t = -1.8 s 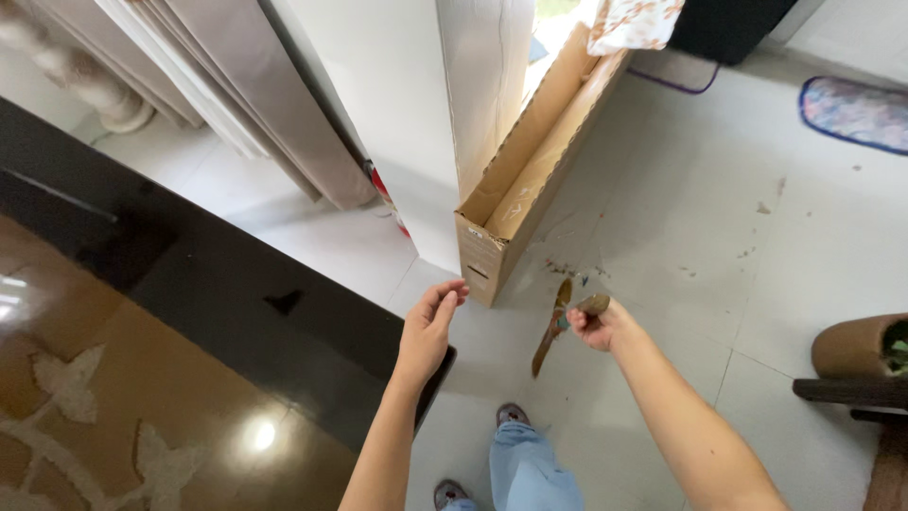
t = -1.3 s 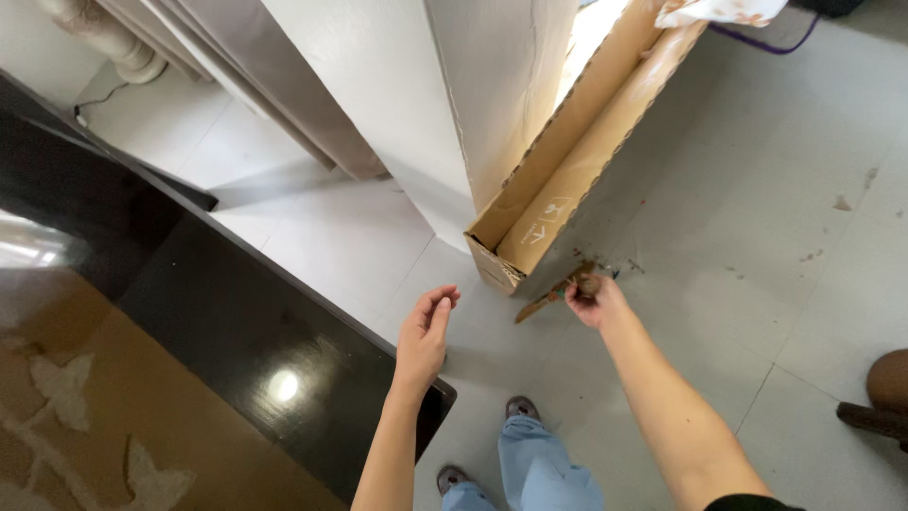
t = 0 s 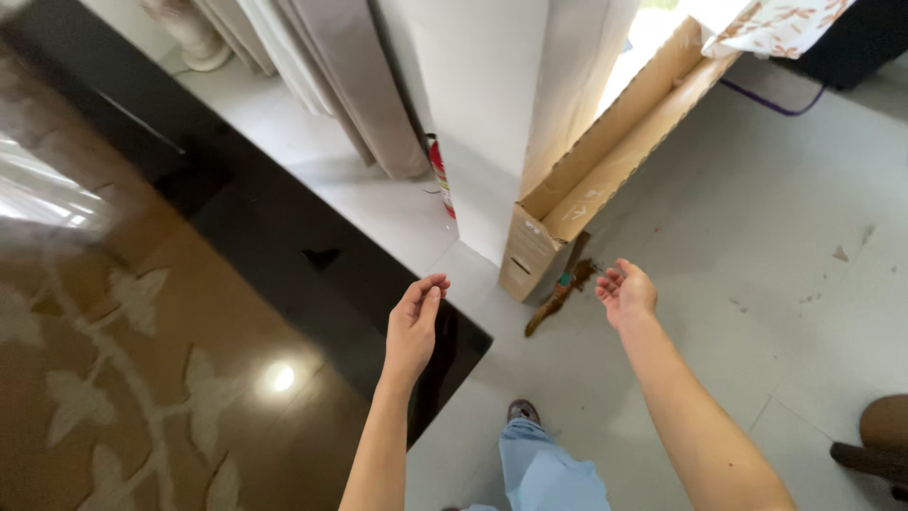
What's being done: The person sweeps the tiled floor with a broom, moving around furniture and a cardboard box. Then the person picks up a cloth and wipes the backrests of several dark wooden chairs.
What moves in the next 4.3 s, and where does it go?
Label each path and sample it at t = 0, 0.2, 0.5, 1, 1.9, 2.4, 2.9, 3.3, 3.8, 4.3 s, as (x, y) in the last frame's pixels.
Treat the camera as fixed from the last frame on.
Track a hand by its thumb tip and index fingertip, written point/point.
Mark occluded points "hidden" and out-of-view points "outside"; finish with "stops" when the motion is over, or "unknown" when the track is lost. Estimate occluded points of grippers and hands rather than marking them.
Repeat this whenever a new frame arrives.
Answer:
left hand: (435, 290)/(445, 278) (383, 306)/(395, 292) (300, 340)/(313, 323) (200, 417)/(214, 394) outside outside outside outside outside outside
right hand: (624, 262)/(617, 261) (590, 245)/(583, 242) (505, 248)/(500, 241) (373, 290)/(368, 280) (247, 354)/(240, 349) (226, 319)/(217, 317) (148, 375)/(141, 371) (95, 469)/(89, 464) outside outside

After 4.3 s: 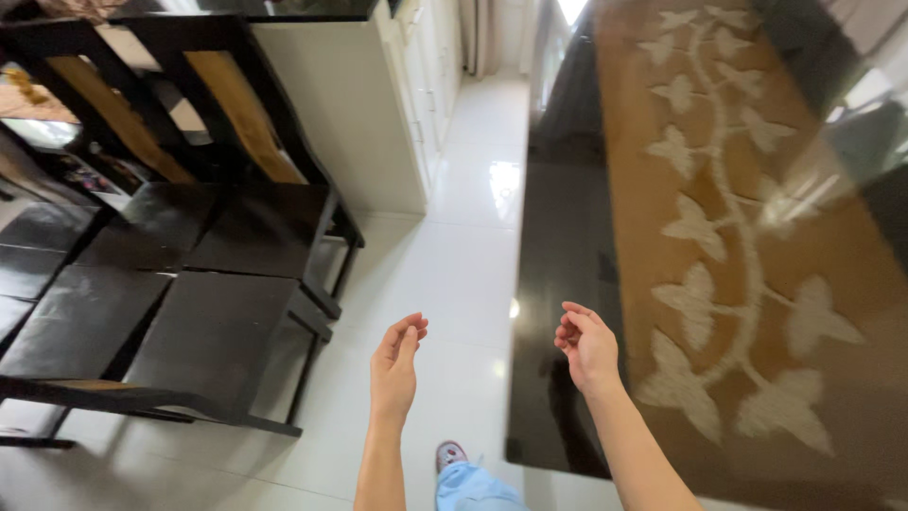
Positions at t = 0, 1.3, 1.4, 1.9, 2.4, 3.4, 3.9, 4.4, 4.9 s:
left hand: (411, 330)/(421, 318) (398, 189)/(409, 187) (398, 177)/(409, 176) (377, 127)/(389, 129) (372, 108)/(385, 111) (407, 47)/(418, 50) (472, 12)/(480, 16) outside/(515, 1) outside
right hand: (574, 316)/(566, 308) (533, 218)/(529, 214) (529, 215)/(525, 210) (489, 187)/(489, 182) (478, 172)/(479, 169) (518, 76)/(514, 74) (566, 56)/(562, 54) (591, 53)/(586, 51) (597, 21)/(595, 20)

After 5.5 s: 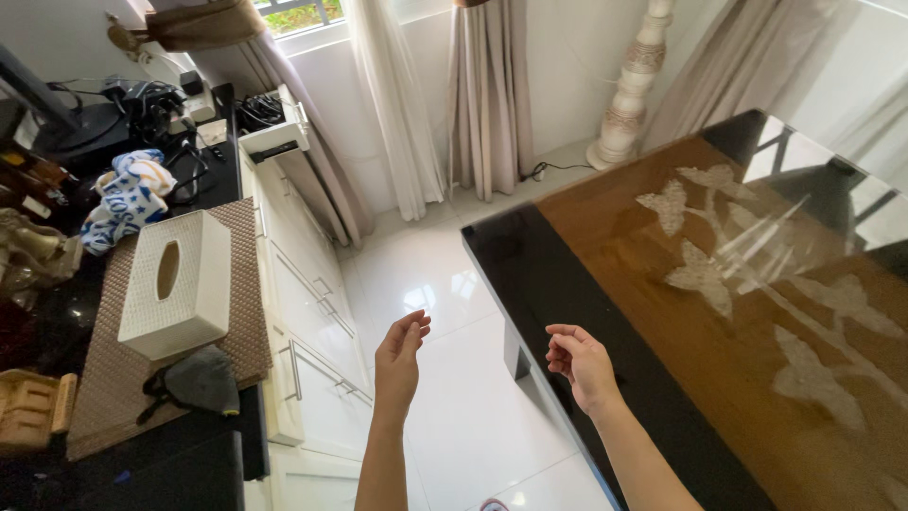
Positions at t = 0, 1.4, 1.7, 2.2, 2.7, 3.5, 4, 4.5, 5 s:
blue, white and yellow patterned cloth: (128, 199) (128, 199) (128, 199) (128, 199) (128, 199) (119, 150) (197, 138) (212, 230) (235, 295)
left hand: (415, 325)/(424, 312) (224, 239)/(230, 232) (176, 201)/(182, 194) (128, 179)/(121, 178) (142, 179)/(112, 179) (150, 188)/(119, 187) (114, 113)/(117, 128) (126, 188)/(140, 187) (130, 283)/(120, 256)
right hand: (558, 336)/(549, 330) (339, 211)/(332, 213) (307, 189)/(302, 192) (237, 166)/(234, 170) (124, 154)/(111, 138) (92, 95)/(90, 97) (136, 41)/(112, 48) (201, 178)/(160, 160) (209, 247)/(169, 239)

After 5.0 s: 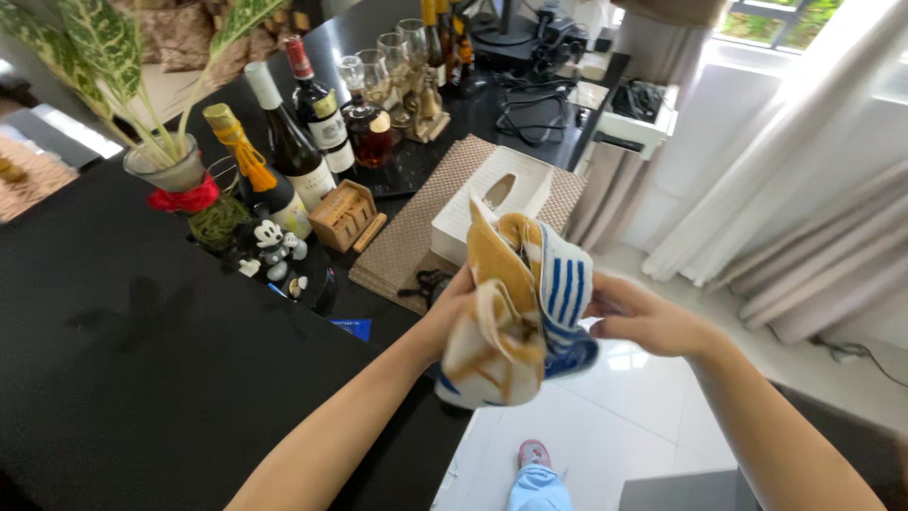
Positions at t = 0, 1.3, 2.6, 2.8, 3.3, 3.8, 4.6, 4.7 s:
blue, white and yellow patterned cloth: (514, 305) outside outside outside outside outside outside outside
left hand: (498, 290)/(500, 248) outside outside outside outside outside outside outside
right hand: (591, 329)/(558, 283) outside outside outside outside outside outside outside

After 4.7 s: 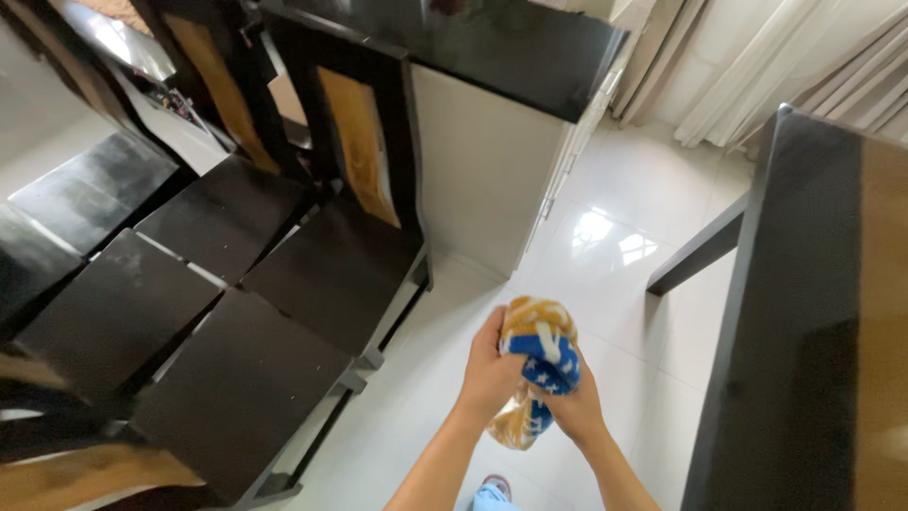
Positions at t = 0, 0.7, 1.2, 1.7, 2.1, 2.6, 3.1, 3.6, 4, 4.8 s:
blue, white and yellow patterned cloth: (538, 362) (426, 391) (382, 413) (351, 386) (332, 370) (309, 373) (117, 457) (55, 456) outside (119, 324)
left hand: (528, 350)/(533, 318) (321, 368)/(329, 343) (207, 393)/(222, 373) (170, 393)/(185, 375) (174, 379)/(188, 361) (75, 373)/(98, 345) outside outside outside outside
right hand: (531, 385)/(547, 344) (414, 409)/(434, 384) (379, 409)/(395, 386) (348, 388)/(368, 353) (342, 380)/(353, 320) (314, 355)/(305, 323) (126, 480)/(92, 439) (49, 475)/(23, 442) outside (49, 292)/(67, 288)

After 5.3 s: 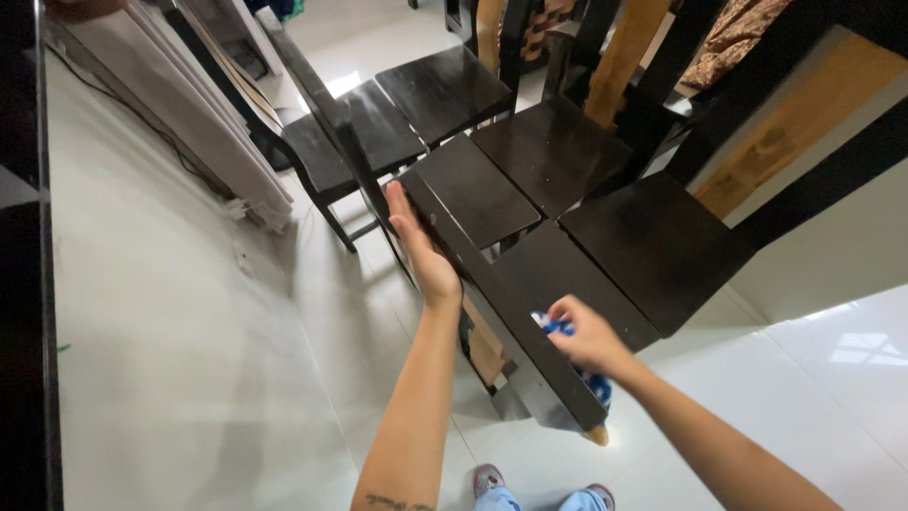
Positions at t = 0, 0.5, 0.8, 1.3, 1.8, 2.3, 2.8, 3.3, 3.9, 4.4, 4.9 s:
blue, white and yellow patterned cloth: (570, 348) (561, 289) (519, 312) (495, 294) (392, 206) (361, 179) (416, 219) (485, 282) (454, 257) (394, 193) (480, 224)
left hand: (390, 221)/(391, 183) (433, 252)/(424, 219) (438, 254)/(447, 219) (439, 269)/(450, 228) (445, 283)/(426, 252) (437, 275)/(423, 246) (423, 262)/(426, 242) (390, 178)/(376, 160) (389, 180)/(382, 157) (391, 234)/(383, 209) (492, 247)/(449, 242)
right hand: (550, 335)/(552, 320) (586, 295)/(587, 247) (536, 374)/(525, 322) (528, 349)/(479, 286) (422, 240)/(386, 196) (371, 209)/(357, 170) (415, 257)/(414, 223) (497, 329)/(487, 290) (459, 303)/(444, 252) (395, 227)/(389, 174) (490, 229)/(469, 242)

